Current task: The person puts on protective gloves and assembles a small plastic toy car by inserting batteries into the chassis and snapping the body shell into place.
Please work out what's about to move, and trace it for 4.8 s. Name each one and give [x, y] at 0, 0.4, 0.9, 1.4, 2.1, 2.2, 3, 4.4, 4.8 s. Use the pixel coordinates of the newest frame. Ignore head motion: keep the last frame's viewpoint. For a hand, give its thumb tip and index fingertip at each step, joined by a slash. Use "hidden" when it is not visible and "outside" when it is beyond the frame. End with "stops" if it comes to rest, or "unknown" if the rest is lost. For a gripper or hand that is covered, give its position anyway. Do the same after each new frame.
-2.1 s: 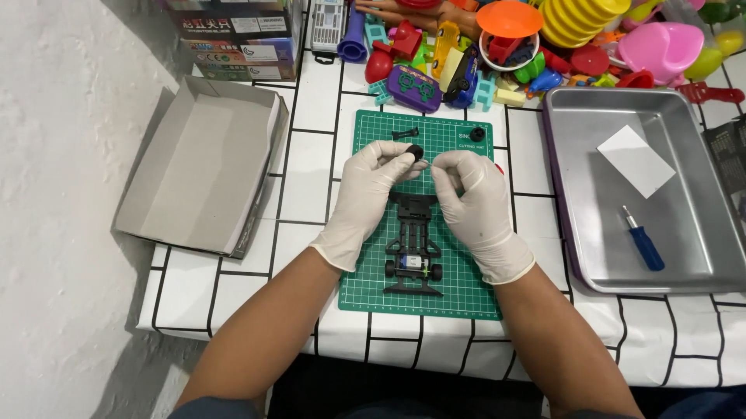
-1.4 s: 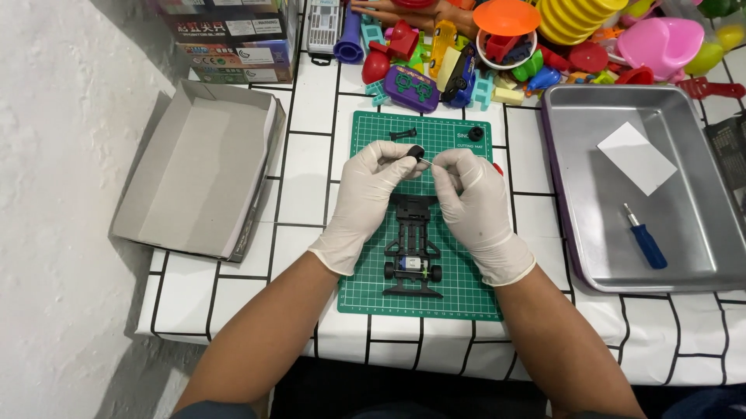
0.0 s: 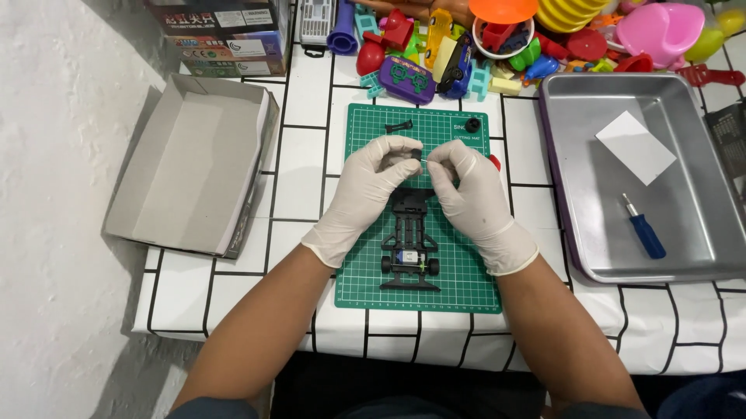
black toy wheel: [416, 155] [384, 133] [411, 157] [471, 172] [483, 234] [481, 233] [476, 233] [480, 269] [476, 254]
thin metal axle: [424, 161] [414, 130] [417, 131] [443, 161] [456, 222] [454, 220] [451, 222] hidden hidden
black toy car chassis: [409, 239] [409, 239] [409, 239] [411, 240] [408, 237] [408, 237] [408, 238] [441, 290] [441, 280]
left hand: [419, 160]/[416, 142] [392, 140]/[389, 119] [424, 160]/[414, 150] [409, 223]/[392, 226] [397, 224]/[391, 222] [397, 224]/[387, 212] [400, 226]/[394, 209] [446, 288]/[434, 257] [438, 273]/[427, 243]
right hand: [432, 165]/[430, 166] [490, 127]/[490, 117] [410, 173]/[411, 150] [466, 185]/[472, 161] [476, 240]/[488, 221] [473, 240]/[486, 221] [472, 244]/[483, 223] [475, 274]/[480, 253] [469, 265]/[477, 254]

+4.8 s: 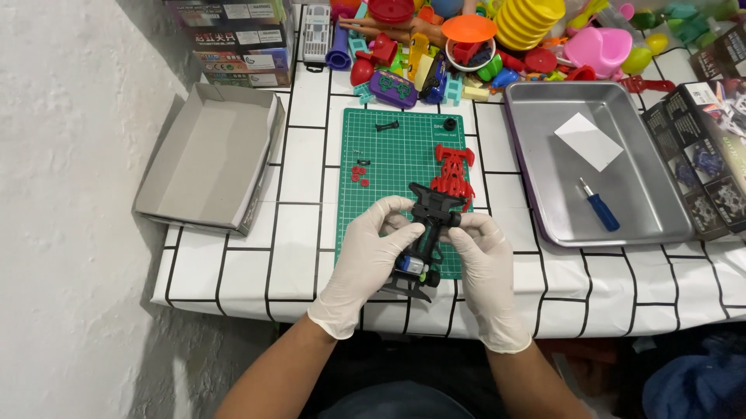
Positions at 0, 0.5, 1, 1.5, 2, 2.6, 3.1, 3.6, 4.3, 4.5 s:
black toy wheel: [455, 219] [492, 204] [492, 200] [468, 208] [456, 229] [458, 228] [462, 228] [461, 230] [456, 226] [454, 224]
black toy wheel: [449, 125] [449, 125] [427, 147] [399, 176] [405, 213] [405, 216] [404, 226] [412, 228] [405, 222] [405, 221]
black toy car chassis: [425, 241] [460, 223] [462, 216] [436, 226] [424, 248] [426, 247] [432, 252] [433, 256] [426, 251] [426, 250]
left hand: [421, 229]/[412, 207] [435, 165]/[436, 154] [448, 127]/[449, 118] [393, 173]/[398, 166] [403, 214]/[405, 209] [402, 218]/[403, 217] [408, 229]/[406, 211] [411, 230]/[411, 212] [424, 249]/[422, 244] [422, 247]/[422, 243]
right hand: [448, 228]/[456, 220] [470, 207]/[488, 204] [472, 202]/[487, 200] [444, 211]/[461, 211] [436, 232]/[455, 233] [439, 234]/[462, 236] [445, 239]/[468, 237] [448, 241]/[465, 239] [432, 234]/[450, 215] [432, 235]/[454, 222]

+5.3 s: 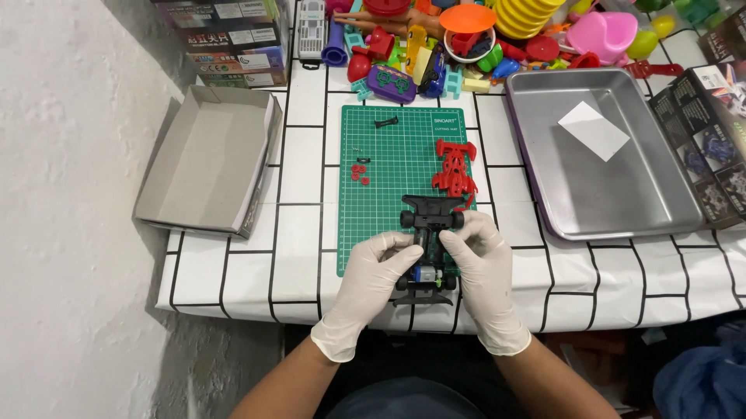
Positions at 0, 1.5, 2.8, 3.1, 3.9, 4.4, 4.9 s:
black toy wheel: [458, 220] [445, 220] [416, 164] [418, 163] hidden hidden [422, 221]
black toy wheel: [407, 219] [396, 216] [371, 168] [372, 166] [389, 207] [389, 218] [385, 212]
black toy car chassis: [429, 248] [418, 246] [395, 196] [396, 194] [402, 239] stops
left hand: [424, 246]/[425, 240] [413, 243]/[413, 239] [392, 194]/[388, 189] [393, 192]/[388, 186] [406, 237]/[397, 233] [407, 248]/[396, 243] [400, 243]/[391, 236]
right hand: [437, 232]/[455, 239] [423, 225]/[437, 197] [431, 228]/[436, 200] [431, 228]/[435, 198] [413, 227]/[403, 188] [417, 233]/[403, 199] [428, 229]/[411, 188]

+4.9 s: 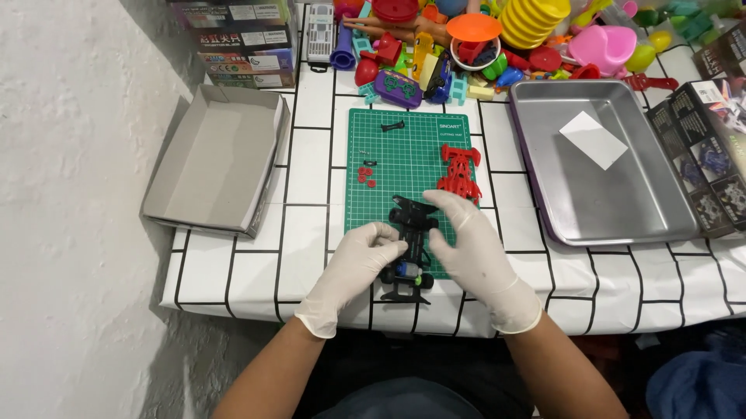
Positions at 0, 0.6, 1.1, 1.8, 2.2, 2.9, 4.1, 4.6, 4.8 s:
black toy wheel: [432, 225] [419, 189] [422, 187] [429, 192] stops
black toy wheel: [395, 215] [382, 183] [387, 180] [390, 186] stops
black toy car chassis: [411, 248] [403, 213] [406, 211] [414, 243] stops
red car body shell: [459, 176] [459, 176] [457, 174] [472, 164] [452, 188] [412, 207] stops
small red spoiler: hidden [467, 213] [467, 213] [467, 213] [467, 213] [467, 213] [460, 233] [446, 237] [444, 240]
left hand: [410, 246]/[400, 239] [400, 209]/[396, 205] [404, 205]/[396, 203] [401, 208]/[386, 200] [409, 217]/[396, 200] [412, 209]/[417, 212] [420, 216]/[418, 204] stops
right hand: [437, 232]/[421, 192] [465, 206]/[469, 174] [451, 207]/[458, 174] [468, 192]/[489, 168] [449, 223]/[471, 198] [411, 259]/[432, 225] [458, 236]/[462, 234] [443, 241]/[447, 244] [443, 241]/[446, 246]

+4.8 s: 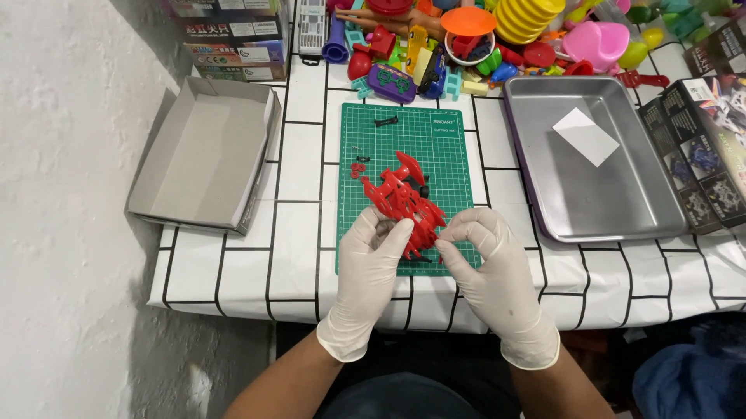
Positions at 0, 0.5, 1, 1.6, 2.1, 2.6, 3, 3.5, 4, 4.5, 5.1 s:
black toy wheel: [424, 191] [424, 191] [424, 191] [424, 191] [424, 191] [424, 191] [424, 191] [437, 179] [443, 180] hidden hidden
black toy wheel: [384, 183] [384, 183] [384, 183] [384, 183] [384, 183] [384, 183] [390, 179] [398, 174] [402, 185] [404, 200] [410, 213]
black toy car chassis: [408, 242] [408, 242] [408, 242] [408, 242] [408, 242] [408, 242] [407, 216] [415, 204] [422, 213] [424, 226] [431, 234]
red car body shell: [406, 201] [402, 208] [414, 212] [405, 207] [424, 222] [469, 207] [443, 212] [447, 201] [446, 208] [438, 226] [437, 227]
small red spoiler: [438, 237] [440, 246] [443, 255] [422, 261] [431, 274] hidden hidden hidden hidden [466, 274] [468, 277]
left hand: [415, 218]/[410, 206] [414, 220]/[405, 198] [425, 229]/[418, 203] [406, 215]/[407, 204] [420, 228]/[428, 214] [395, 204]/[384, 198] [398, 206]/[379, 209] [401, 201]/[398, 197] [415, 201]/[417, 196] [411, 219]/[431, 200] [419, 233]/[434, 204]
right hand: [437, 239]/[440, 244] [441, 233]/[443, 238] [444, 244]/[448, 247] [468, 229]/[463, 209] [411, 282]/[421, 223] [451, 245]/[475, 201] [445, 237]/[454, 202] [447, 226]/[455, 196] [443, 241]/[454, 200] [444, 274]/[448, 228] [442, 276]/[452, 229]

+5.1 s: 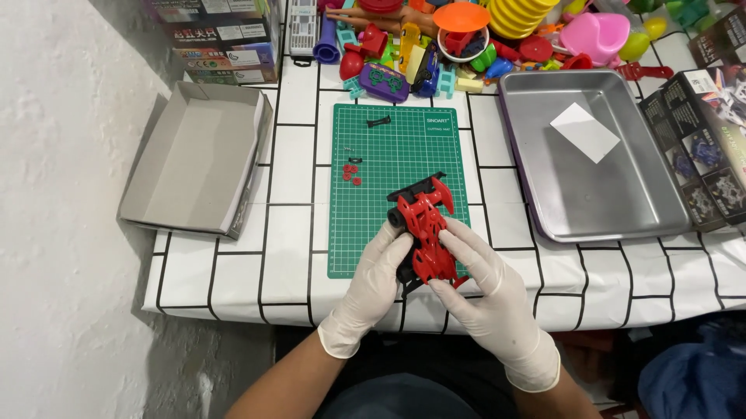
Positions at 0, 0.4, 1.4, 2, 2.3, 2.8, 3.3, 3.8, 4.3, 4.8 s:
black toy wheel: [395, 218] [397, 217] [380, 191] [378, 191] [378, 190] [381, 199] [373, 208] [291, 188] [292, 189] [340, 186]
black toy car chassis: [418, 237] [418, 236] [405, 231] [403, 232] [403, 232] [405, 238] [397, 249] [320, 204] [317, 202] [370, 208]
red car body shell: [428, 229] [428, 228] [412, 211] [410, 210] [410, 209] [408, 215] [401, 228] [326, 192] [326, 190] [372, 189]
small red spoiler: [459, 280] [458, 279] [430, 250] [426, 251] [424, 251] [412, 248] [407, 272] [352, 231] [353, 222] [394, 215]
small black clip: [354, 159] [354, 159] [354, 159] [354, 159] [354, 159] [354, 159] [354, 159] [354, 159] [361, 150] [402, 245]
left hand: [409, 235]/[425, 206] [412, 232]/[427, 203] [404, 209]/[399, 186] [414, 213]/[405, 188] [417, 217]/[404, 188] [413, 222]/[409, 204] [418, 241]/[414, 215] [349, 202]/[334, 179] [343, 192]/[330, 175] [389, 183]/[382, 182]
right hand: [433, 279]/[442, 231] [434, 278]/[443, 230] [431, 255]/[422, 233] [431, 253]/[419, 234] [427, 253]/[416, 233] [419, 261]/[408, 228] [409, 270]/[400, 255] [389, 182]/[375, 168] [367, 156]/[365, 154] [406, 251]/[412, 250]

